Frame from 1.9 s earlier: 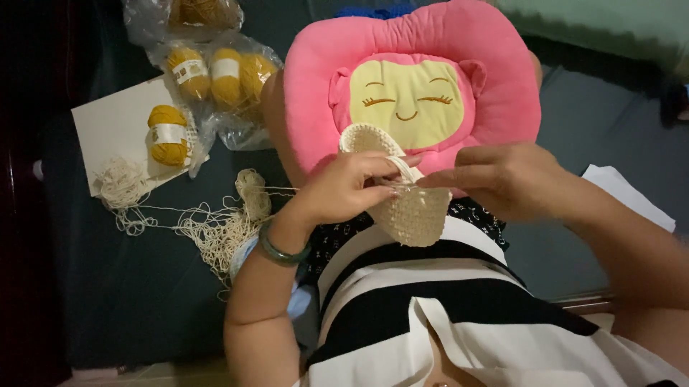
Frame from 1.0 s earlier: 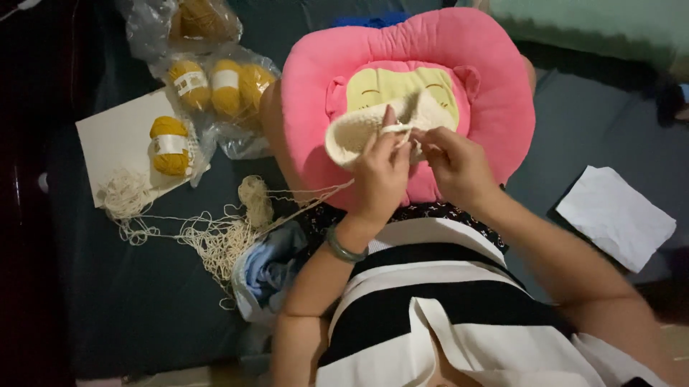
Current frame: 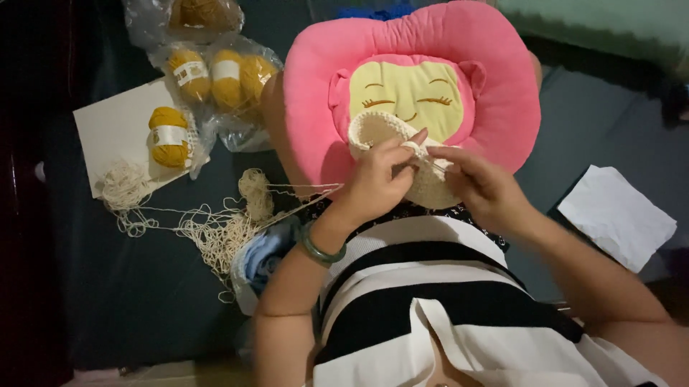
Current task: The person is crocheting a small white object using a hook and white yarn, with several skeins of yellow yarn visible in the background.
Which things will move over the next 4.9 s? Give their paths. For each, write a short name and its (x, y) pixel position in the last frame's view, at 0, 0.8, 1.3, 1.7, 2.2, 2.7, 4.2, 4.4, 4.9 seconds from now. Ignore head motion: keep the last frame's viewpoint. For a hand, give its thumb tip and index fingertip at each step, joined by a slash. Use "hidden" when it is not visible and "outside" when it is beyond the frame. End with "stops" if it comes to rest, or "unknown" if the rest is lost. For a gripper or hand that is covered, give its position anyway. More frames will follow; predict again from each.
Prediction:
white crocheted piece: (407, 159) (417, 181) (421, 186) (415, 196) (420, 193) (413, 190) (409, 145) (399, 148) (421, 196)
pink-handled crochet hook: (439, 164) (443, 174) (444, 178) (452, 185) (439, 171) (427, 177) (423, 163) (435, 163) (437, 176)
left hand: (413, 173)/(418, 167) (425, 180)/(428, 165) (431, 187)/(427, 173) (409, 201)/(394, 193) (418, 190)/(400, 187) (406, 184)/(408, 175) (410, 175)/(420, 161) (413, 169)/(413, 128) (428, 189)/(420, 171)
right hand: (446, 178)/(430, 149) (445, 180)/(447, 169) (474, 185)/(450, 176) (469, 189)/(466, 187) (460, 182)/(431, 168) (471, 179)/(435, 177) (448, 176)/(421, 162) (449, 179)/(431, 158) (456, 184)/(440, 176)

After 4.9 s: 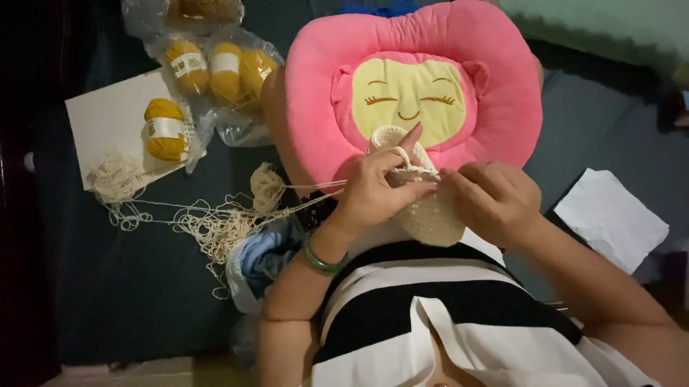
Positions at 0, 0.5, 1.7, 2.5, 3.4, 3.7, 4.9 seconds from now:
white crocheted piece: (424, 196) (413, 200) (410, 183) (408, 121) (416, 166) (415, 170) (405, 173)
pink-handled crochet hook: (441, 176) (450, 179) (429, 172) (423, 153) (447, 164) (418, 159) (454, 148)
left hand: (432, 189)/(424, 171) (412, 188)/(411, 190) (417, 179)/(411, 175) (408, 154)/(407, 128) (400, 175)/(407, 169) (390, 178)/(398, 174) (397, 170)/(390, 185)
right hand: (460, 184)/(444, 176) (467, 181)/(463, 184) (478, 178)/(431, 172) (424, 150)/(425, 142) (451, 164)/(436, 146) (440, 161)/(420, 155) (445, 172)/(426, 136)

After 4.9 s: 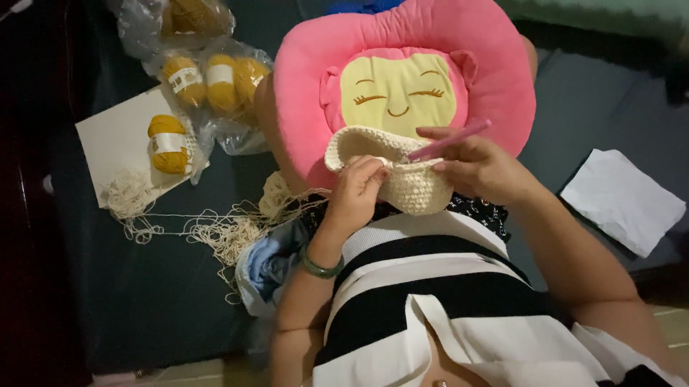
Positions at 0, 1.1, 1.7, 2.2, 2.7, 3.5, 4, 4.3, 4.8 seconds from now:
white crocheted piece: (396, 170) (394, 174) (393, 177) (390, 180) (389, 181) (398, 156) (393, 147) (398, 155) (405, 182)
pink-handled crochet hook: (444, 142) (441, 152) (423, 146) (417, 142) (409, 145) (423, 168) (430, 171) (434, 169) (434, 164)
left hand: (389, 168)/(383, 183) (386, 173)/(380, 188) (374, 173)/(368, 187) (369, 171)/(364, 188) (361, 172)/(356, 191) (387, 180)/(398, 167) (405, 165)/(411, 144) (406, 182)/(411, 151) (413, 180)/(410, 140)
right hand: (436, 167)/(415, 132) (433, 176)/(424, 183) (455, 170)/(434, 158) (440, 177)/(423, 150) (458, 163)/(430, 145) (435, 180)/(410, 154) (432, 172)/(410, 143) (442, 171)/(435, 158) (457, 172)/(440, 168)

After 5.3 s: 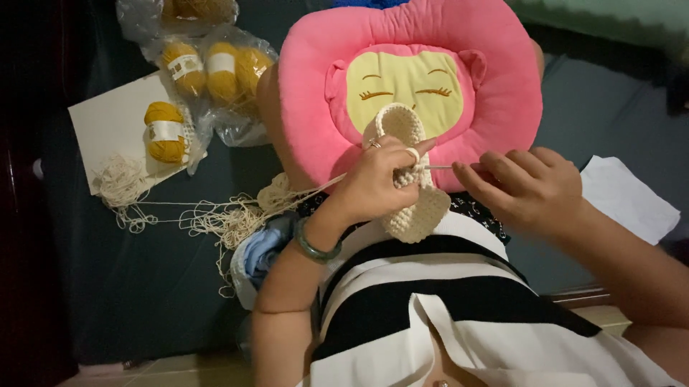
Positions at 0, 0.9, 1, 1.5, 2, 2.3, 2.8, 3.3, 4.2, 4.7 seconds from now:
white crocheted piece: (411, 185) (416, 182) (415, 179) (415, 191) (391, 144) (381, 125) (401, 145) (404, 145) (415, 183) (414, 192)
pink-handled crochet hook: (452, 167) (438, 161) (439, 159) (412, 176) (433, 153) (425, 140) (432, 153) (426, 158) (432, 169) (446, 172)
loose tangled white yarn: (236, 217) (237, 215) (236, 216) (238, 216) (243, 213) (245, 210) (245, 209) (246, 211) stops
left hand: (412, 181)/(406, 182) (401, 179)/(411, 164) (401, 178)/(406, 159) (404, 190)/(411, 172) (384, 155)/(393, 119) (395, 144)/(381, 110) (401, 165)/(399, 147) (401, 171)/(407, 165) (414, 177)/(409, 136) (405, 186)/(398, 186)
right hand: (481, 167)/(461, 168) (450, 170)/(426, 155) (445, 170)/(424, 149) (446, 173)/(420, 168) (460, 166)/(413, 151) (421, 149)/(419, 131) (457, 154)/(441, 155) (447, 173)/(423, 155) (455, 176)/(440, 170) (475, 166)/(453, 171)

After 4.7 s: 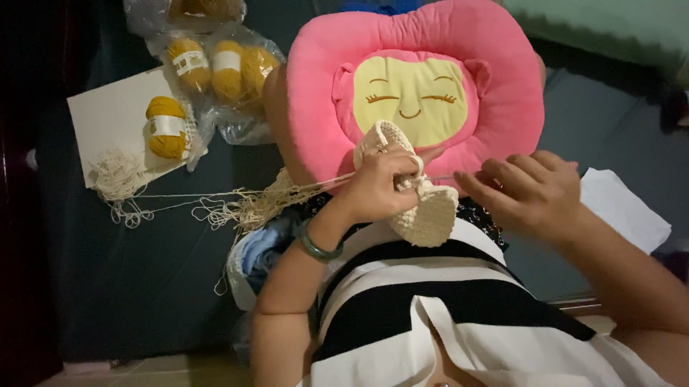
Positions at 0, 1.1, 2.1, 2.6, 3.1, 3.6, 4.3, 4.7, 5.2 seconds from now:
white crocheted piece: (420, 196) (419, 182) (418, 165) (412, 165) (407, 154) (424, 198) (427, 193) (419, 191) (414, 166)
pink-handled crochet hook: (452, 176) (430, 174) (444, 161) (431, 162) (445, 177) (443, 168) (429, 164) (419, 169) (456, 164)
loose tangled white yarn: (256, 205) (258, 203) (262, 203) (267, 203) (270, 203) stops
left hand: (411, 189)/(404, 189) (409, 183)/(412, 171) (413, 176)/(406, 161) (398, 175)/(405, 167) (419, 177)/(415, 164) (418, 186)/(418, 169) (417, 187)/(418, 174) (399, 190)/(413, 168) (407, 171)/(410, 162)
right hand: (481, 171)/(459, 176) (472, 168)/(432, 173) (464, 160)/(447, 167) (451, 174)/(426, 156) (434, 176)/(435, 159) (475, 176)/(449, 173) (454, 177)/(429, 161) (443, 179)/(418, 164) (470, 168)/(429, 164)

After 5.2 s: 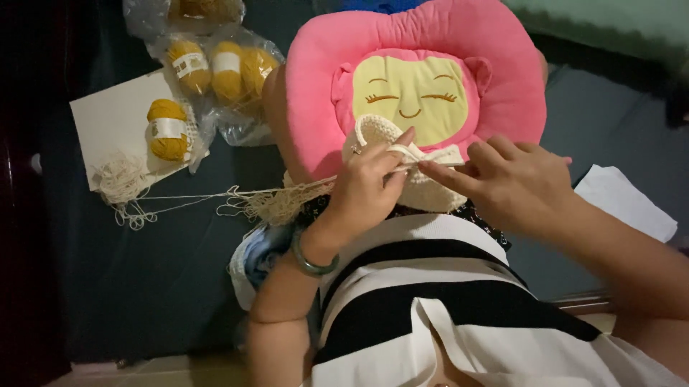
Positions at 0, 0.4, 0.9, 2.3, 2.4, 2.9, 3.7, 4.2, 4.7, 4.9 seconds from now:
white crocheted piece: (415, 167) (412, 142) (416, 168) (423, 200) (426, 200) (428, 203) (422, 189) (399, 145) (417, 127) (415, 158)
pink-handled crochet hook: (458, 164) (428, 151) (460, 168) (452, 170) (458, 169) (460, 177) (427, 168) (452, 161) (421, 157) (438, 161)
loose tangled white yarn: (274, 203) (277, 203) (273, 203) (278, 203) (279, 203) (280, 204) (280, 203) (287, 202) stops
left hand: (408, 172)/(411, 163) (408, 159)/(398, 123) (406, 173)/(405, 169) (406, 197)/(404, 189) (408, 197)/(403, 196) (409, 199)/(393, 192) (408, 182)/(406, 177) (395, 160)/(406, 154) (404, 163)/(394, 131) (409, 175)/(407, 159)
right hand: (471, 168)/(430, 165) (422, 156)/(413, 137) (472, 167)/(438, 164) (480, 167)/(451, 171) (467, 170)/(453, 170) (474, 178)/(463, 173) (465, 172)/(434, 164) (467, 172)/(422, 156) (425, 160)/(421, 154) (459, 161)/(441, 166)

